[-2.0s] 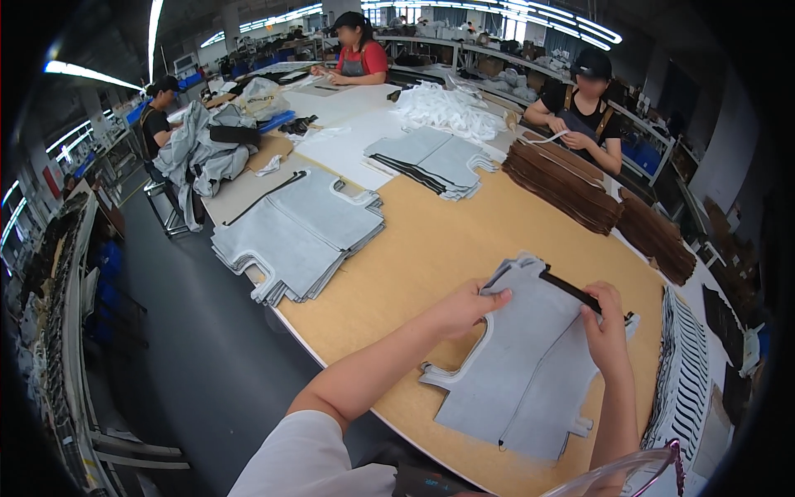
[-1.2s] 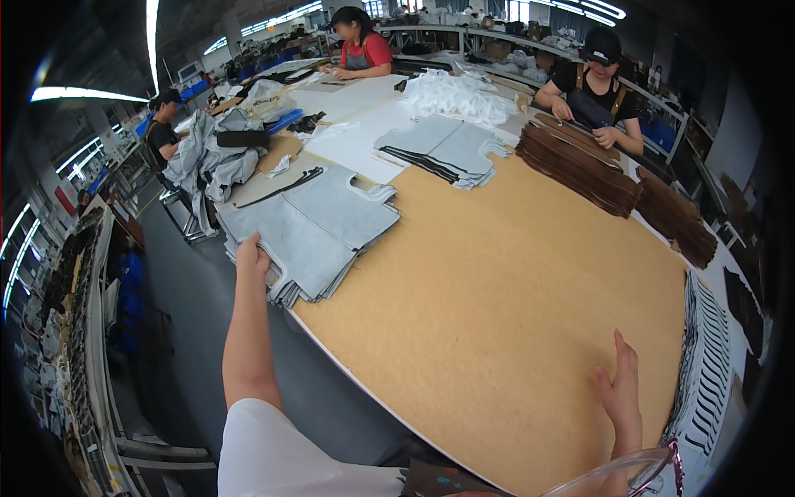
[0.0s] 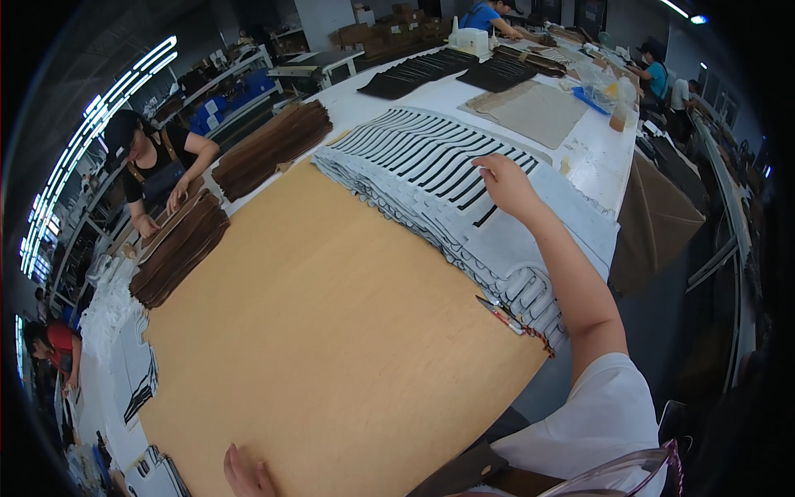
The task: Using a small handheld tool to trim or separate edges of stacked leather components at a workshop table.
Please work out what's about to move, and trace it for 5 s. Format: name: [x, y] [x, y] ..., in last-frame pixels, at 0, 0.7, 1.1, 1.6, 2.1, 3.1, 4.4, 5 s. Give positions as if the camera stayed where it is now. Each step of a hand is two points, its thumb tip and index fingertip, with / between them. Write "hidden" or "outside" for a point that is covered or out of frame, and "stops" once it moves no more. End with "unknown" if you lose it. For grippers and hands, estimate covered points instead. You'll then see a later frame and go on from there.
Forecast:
fanned batch of black-edged grey leather panels: [515, 224] [515, 224] [515, 224] [515, 224] [515, 224] [515, 224] [511, 201] [502, 214]
left hand: [255, 465]/[228, 448] [326, 304]/[312, 284] [322, 302]/[311, 285] [318, 299]/[311, 284] [312, 298]/[309, 285] [370, 175]/[365, 174] [449, 183]/[438, 164] [407, 221]/[384, 186]
right hand: [481, 174]/[474, 167] [470, 214]/[483, 217] [460, 198]/[470, 199] [428, 178]/[438, 180] [420, 171]/[427, 176] [420, 190]/[411, 180] [435, 191]/[440, 174] [446, 261]/[416, 215]

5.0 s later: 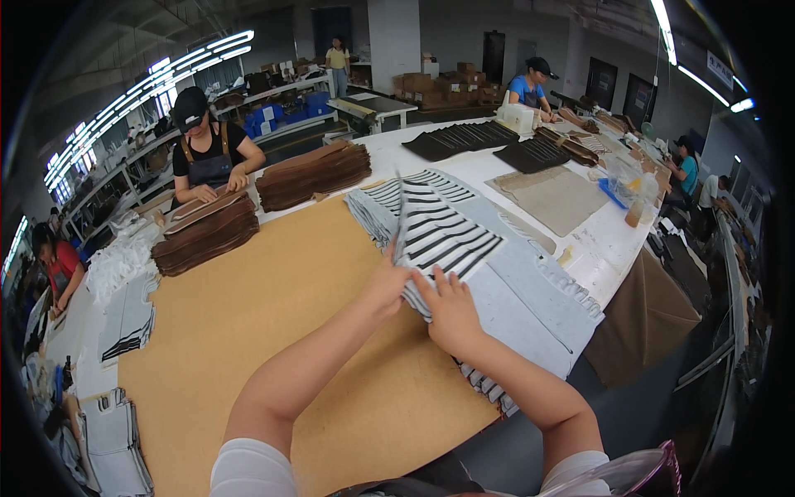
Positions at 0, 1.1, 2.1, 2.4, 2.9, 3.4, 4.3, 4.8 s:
fanned batch of black-edged grey leather panels: [491, 286] [276, 396] [303, 388] [303, 387] [302, 385] [301, 384] [311, 391] [301, 396]
thread snips with braided cord: [465, 368] [465, 368] [465, 368] [465, 368] [465, 368] [465, 368] [465, 368] [435, 430]
left hand: [409, 274]/[399, 240] [268, 450]/[265, 418] [230, 404]/[219, 387] [228, 399]/[223, 389] [224, 395]/[221, 393] [280, 425]/[270, 393] [293, 439]/[276, 406] [330, 495]/[318, 459]
right hand: [433, 315]/[418, 270] [352, 424]/[321, 409] [370, 364]/[357, 348] [369, 365]/[356, 348] [369, 365]/[357, 348] [364, 367]/[354, 349] [476, 379]/[479, 373] [434, 432]/[429, 434]

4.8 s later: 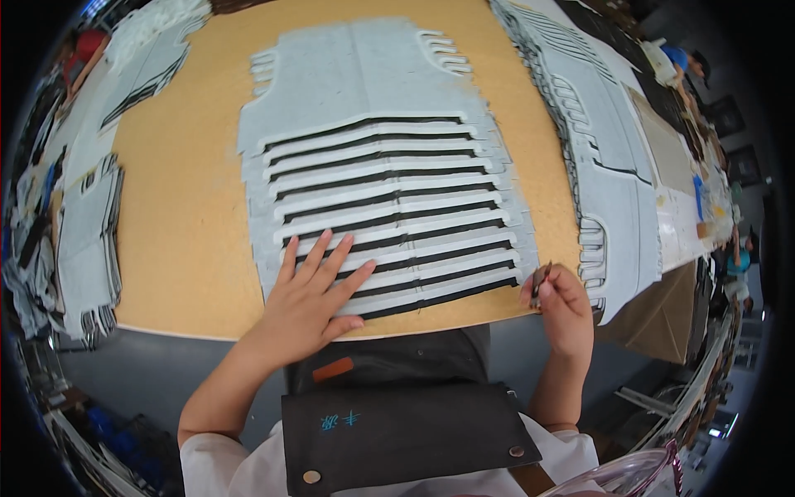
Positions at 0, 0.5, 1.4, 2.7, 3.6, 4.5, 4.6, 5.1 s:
fanned batch of black-edged grey leather panels: [383, 168] [361, 169] [348, 173] [348, 173] [341, 168] stops
thread snips with braided cord: [539, 285] [387, 357] [328, 345] [323, 339] [344, 328] [324, 313] stops
left hand: [363, 325]/[367, 267] [250, 322]/[252, 288] [304, 326]/[284, 276] [302, 323]/[284, 275] [288, 310]/[268, 264] [299, 302]/[279, 254] stops
right hand: [534, 286]/[526, 286] [392, 361]/[376, 366] [337, 340]/[333, 362] [331, 337]/[334, 358] [347, 320]/[344, 342] unknown

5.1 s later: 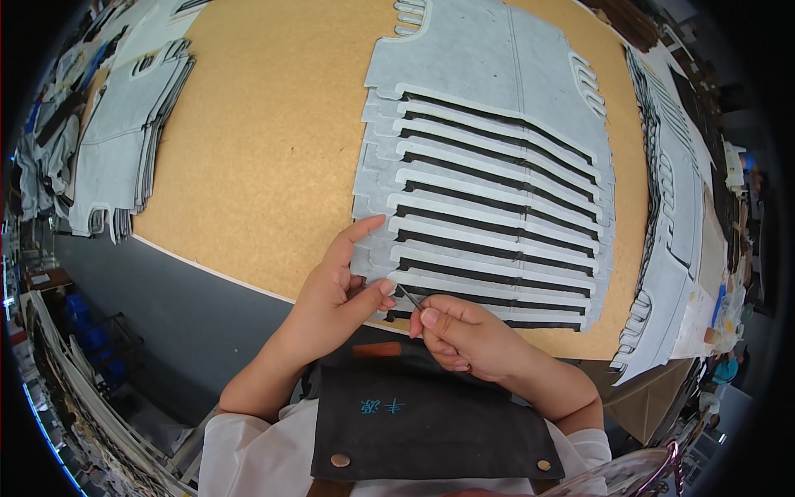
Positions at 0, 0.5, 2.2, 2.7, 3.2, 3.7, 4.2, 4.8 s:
fanned batch of black-edged grey leather panels: [492, 162] [494, 158] [495, 157] [498, 156] [495, 149] stops
thread snips with braided cord: [424, 309] [448, 303] [426, 287] [463, 292] [436, 275] [425, 263] stops
left hand: [388, 286]/[379, 223] [379, 278]/[366, 219] [391, 257]/[386, 201] [351, 269]/[343, 215] [393, 224]/[382, 170] stops
right hand: [424, 308]/[415, 335] [446, 289]/[424, 319] [427, 284]/[417, 312] [461, 281]/[439, 307] [432, 262]/[421, 292] [425, 256]/[412, 286] stops

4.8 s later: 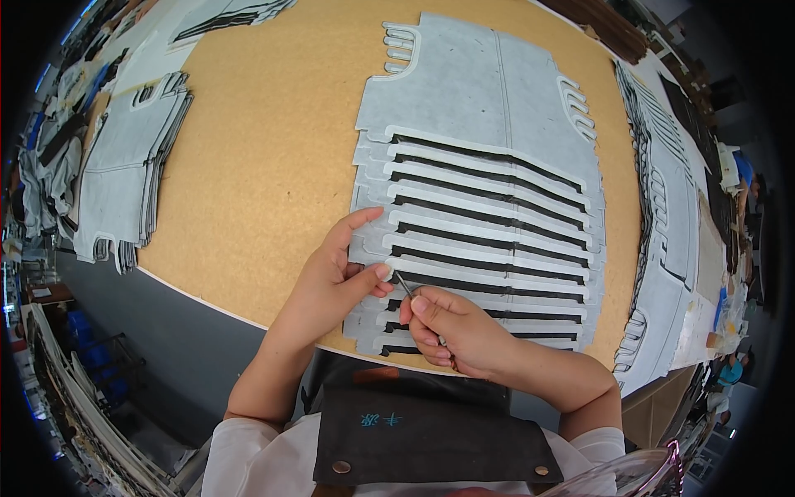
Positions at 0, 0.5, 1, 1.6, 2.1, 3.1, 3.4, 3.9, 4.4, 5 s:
thread snips with braided cord: [416, 301] [439, 278] [421, 281] [421, 275] [419, 274] [441, 266] [431, 253] [424, 250] stops
left hand: [384, 269]/[378, 214] [347, 264]/[330, 218] [385, 247]/[373, 189] [381, 249]/[379, 193] [381, 249]/[377, 193] [394, 220]/[387, 170] [390, 224]/[388, 170] stops
right hand: [415, 297]/[403, 323] [439, 264]/[415, 293] [419, 268]/[407, 301] [419, 268]/[413, 297] [417, 271]/[413, 297] [435, 253]/[423, 281] [426, 243]/[414, 273] [419, 249]/[414, 275] stops

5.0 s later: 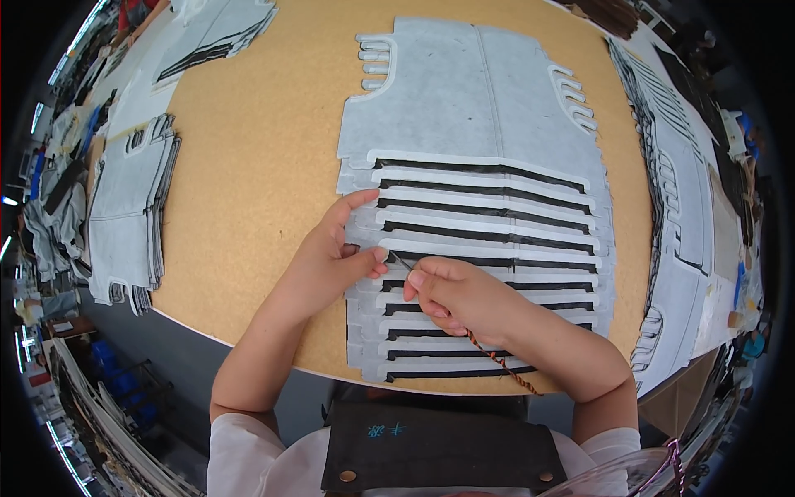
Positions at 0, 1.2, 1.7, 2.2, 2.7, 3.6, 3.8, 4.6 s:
fanned batch of black-edged grey leather panels: [477, 201] [469, 187] [472, 191] stops
thread snips with braided cord: [419, 276] [418, 245] [418, 248] [416, 249] [575, 425] [567, 441] [557, 445] [427, 225]
left hand: [382, 252]/[376, 199] [384, 227]/[386, 166] [383, 226]/[385, 167] [383, 224]/[382, 166] [339, 191]/[334, 160] [335, 181]/[329, 151] [334, 178]/[330, 150] [386, 191]/[386, 160]
right hand: [410, 272]/[409, 300] [418, 239]/[412, 270] [413, 248]/[410, 275] [412, 249]/[407, 276] [529, 476]/[455, 473] outside outside [429, 210]/[414, 258]

